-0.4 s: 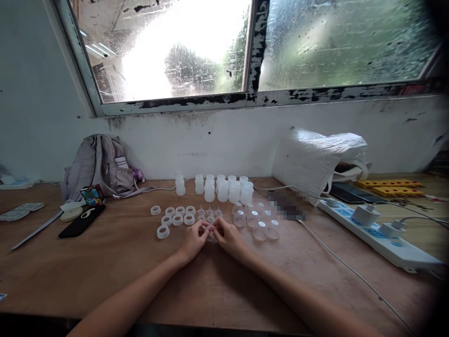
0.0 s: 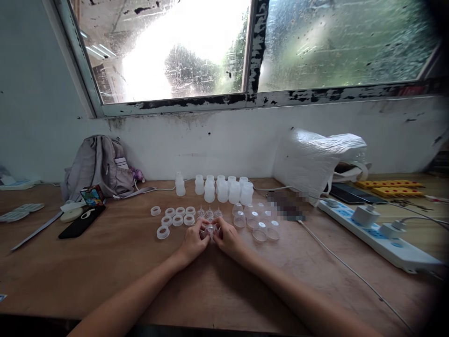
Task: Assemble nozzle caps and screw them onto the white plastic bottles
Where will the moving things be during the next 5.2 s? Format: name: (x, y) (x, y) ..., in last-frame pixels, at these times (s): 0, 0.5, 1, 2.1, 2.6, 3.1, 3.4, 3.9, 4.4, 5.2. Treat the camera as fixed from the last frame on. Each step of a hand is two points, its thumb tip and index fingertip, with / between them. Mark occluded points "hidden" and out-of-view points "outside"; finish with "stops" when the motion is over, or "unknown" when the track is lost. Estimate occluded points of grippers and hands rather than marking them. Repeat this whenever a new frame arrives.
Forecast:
white plastic bottle: (199, 185) (199, 185) (199, 185) (199, 185) (199, 185) (199, 185) (201, 185) (209, 194) (209, 222) (219, 230)
nozzle cap with white collar: (210, 229) (211, 229) (210, 230) (206, 228) (217, 225) (214, 234) (216, 232) (218, 224) (228, 218) (220, 218)
left hand: (210, 234)/(211, 226) (209, 235)/(212, 226) (209, 234)/(211, 228) (209, 226)/(209, 228) (202, 221)/(204, 219) (198, 182)/(197, 175) (202, 180)/(200, 180) (195, 187)/(196, 186) (207, 218)/(199, 212) (226, 239)/(220, 219)
right hand: (217, 234)/(213, 227) (217, 234)/(213, 228) (216, 234)/(213, 229) (212, 230)/(214, 232) (221, 220)/(226, 230) (218, 223)/(224, 231) (220, 222)/(226, 230) (226, 216)/(226, 222) (236, 207)/(234, 215) (231, 215)/(229, 218)

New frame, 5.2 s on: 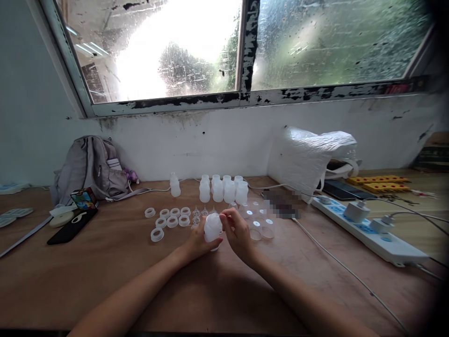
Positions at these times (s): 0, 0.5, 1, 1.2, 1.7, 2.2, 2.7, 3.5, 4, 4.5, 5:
white plastic bottle: (212, 231) (213, 234) (214, 234) (212, 232) (210, 230) (209, 230) (206, 229) (198, 226) (203, 234) (209, 248) (217, 254)
nozzle cap with white collar: (213, 219) (216, 221) (217, 221) (215, 216) (214, 216) (213, 217) (211, 214) (198, 205) (206, 212) (217, 222) (224, 229)
left hand: (220, 240)/(214, 219) (220, 243)/(216, 221) (221, 243)/(217, 220) (220, 242)/(215, 218) (218, 239)/(217, 220) (217, 239)/(215, 227) (216, 235)/(213, 226) (208, 223)/(206, 223) (214, 231)/(213, 226) (218, 246)/(222, 248) (226, 253)/(230, 252)
right hand: (224, 215)/(223, 218) (216, 220)/(214, 218) (216, 220)/(215, 215) (213, 225)/(212, 212) (215, 223)/(212, 211) (215, 221)/(211, 208) (223, 211)/(217, 208) (229, 206)/(219, 203) (221, 215)/(215, 206) (215, 222)/(209, 221) (216, 223)/(217, 226)

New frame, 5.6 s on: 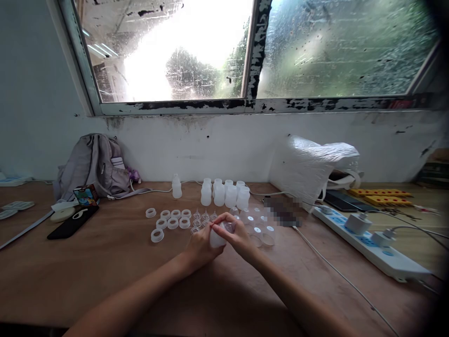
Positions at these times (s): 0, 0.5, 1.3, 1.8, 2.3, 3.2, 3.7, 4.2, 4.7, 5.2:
white plastic bottle: (217, 238) (207, 229) (214, 237) (215, 241) (214, 240) (190, 181) (197, 187) (192, 187) (191, 186) (187, 188)
nozzle cap with white collar: (227, 227) (213, 217) (225, 228) (227, 237) (224, 236) (187, 169) (197, 178) (191, 178) hidden hidden
clear dome cover: (235, 224) (234, 226) (230, 225) (232, 235) (229, 233) (187, 167) (197, 176) (192, 176) hidden hidden
left hand: (224, 247)/(218, 226) (215, 232)/(210, 222) (223, 246)/(219, 228) (224, 253)/(222, 235) (224, 253)/(220, 234) (195, 181)/(188, 178) (201, 188)/(196, 183) (196, 187)/(190, 181) (198, 180)/(192, 169) (192, 176)/(193, 173)
right hand: (218, 224)/(217, 224) (232, 220)/(232, 216) (229, 218)/(230, 226) (231, 226)/(232, 235) (228, 228)/(229, 236) (211, 240)/(210, 246) (211, 243)/(215, 251) (211, 244)/(214, 251) stops

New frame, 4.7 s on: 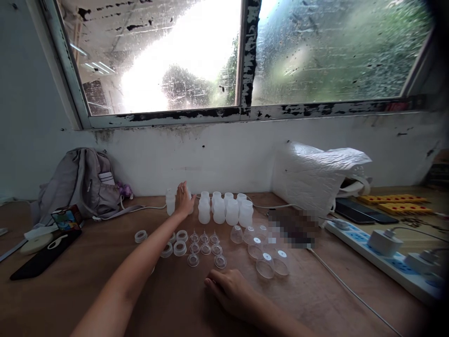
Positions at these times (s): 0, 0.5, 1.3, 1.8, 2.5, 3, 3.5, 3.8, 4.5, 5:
white screw ring: (180, 249) (180, 249) (180, 249) (179, 250) (204, 276) (201, 281) (202, 268) (203, 267) (204, 261) (207, 258)
clear silicone nozzle: (220, 261) (220, 261) (220, 261) (218, 260) (206, 275) (201, 287) (201, 273) (202, 272) (202, 266) (205, 265)
left hand: (194, 195)/(187, 183) (187, 190)/(188, 187) (191, 196)/(193, 191) (184, 256)/(184, 252) (205, 291)/(207, 278) (201, 285)/(203, 278) (200, 275)/(202, 266) (200, 274)/(203, 262) (202, 266)/(207, 262) (207, 258)/(209, 265)
right hand: (210, 280)/(215, 290) (210, 284)/(213, 292) (215, 270)/(217, 279) (217, 265)/(220, 262) (205, 289)/(200, 281) (213, 281)/(202, 272) (205, 272)/(210, 283) (207, 272)/(204, 265) (208, 265)/(204, 262) (210, 261)/(209, 265)

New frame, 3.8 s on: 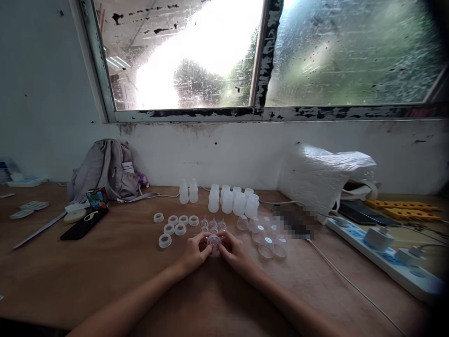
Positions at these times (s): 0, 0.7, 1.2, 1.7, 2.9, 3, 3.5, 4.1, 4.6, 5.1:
left hand: (213, 245)/(215, 238) (215, 239)/(218, 238) (219, 234)/(219, 241) (217, 235)/(216, 238) (216, 242)/(216, 234) (216, 242)/(217, 234) (216, 242)/(217, 235) stops

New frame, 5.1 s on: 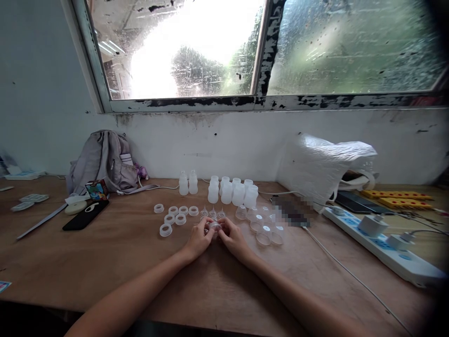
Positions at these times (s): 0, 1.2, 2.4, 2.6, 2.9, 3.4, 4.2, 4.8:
white plastic bottle: (213, 193) (213, 193) (213, 193) (213, 193) (213, 193) (213, 193) (214, 192) (224, 222)
white screw ring: (214, 226) (210, 228) (206, 231) (209, 229) (212, 227) (211, 233) (220, 231) (241, 208)
clear silicone nozzle: (215, 227) (213, 228) (210, 231) (213, 228) (215, 226) (215, 230) (224, 228) (245, 208)
left hand: (214, 228)/(215, 224) (207, 217)/(213, 224) (208, 223)/(211, 227) (208, 223)/(210, 220) (214, 232)/(212, 219) (216, 240)/(219, 225) (219, 188)/(214, 184) (229, 214)/(223, 205)
right hand: (218, 229)/(216, 226) (216, 231)/(215, 236) (216, 231)/(216, 237) (218, 228)/(217, 230) (221, 226)/(221, 227) (222, 226)/(222, 230) (229, 225)/(228, 228) (252, 208)/(250, 207)

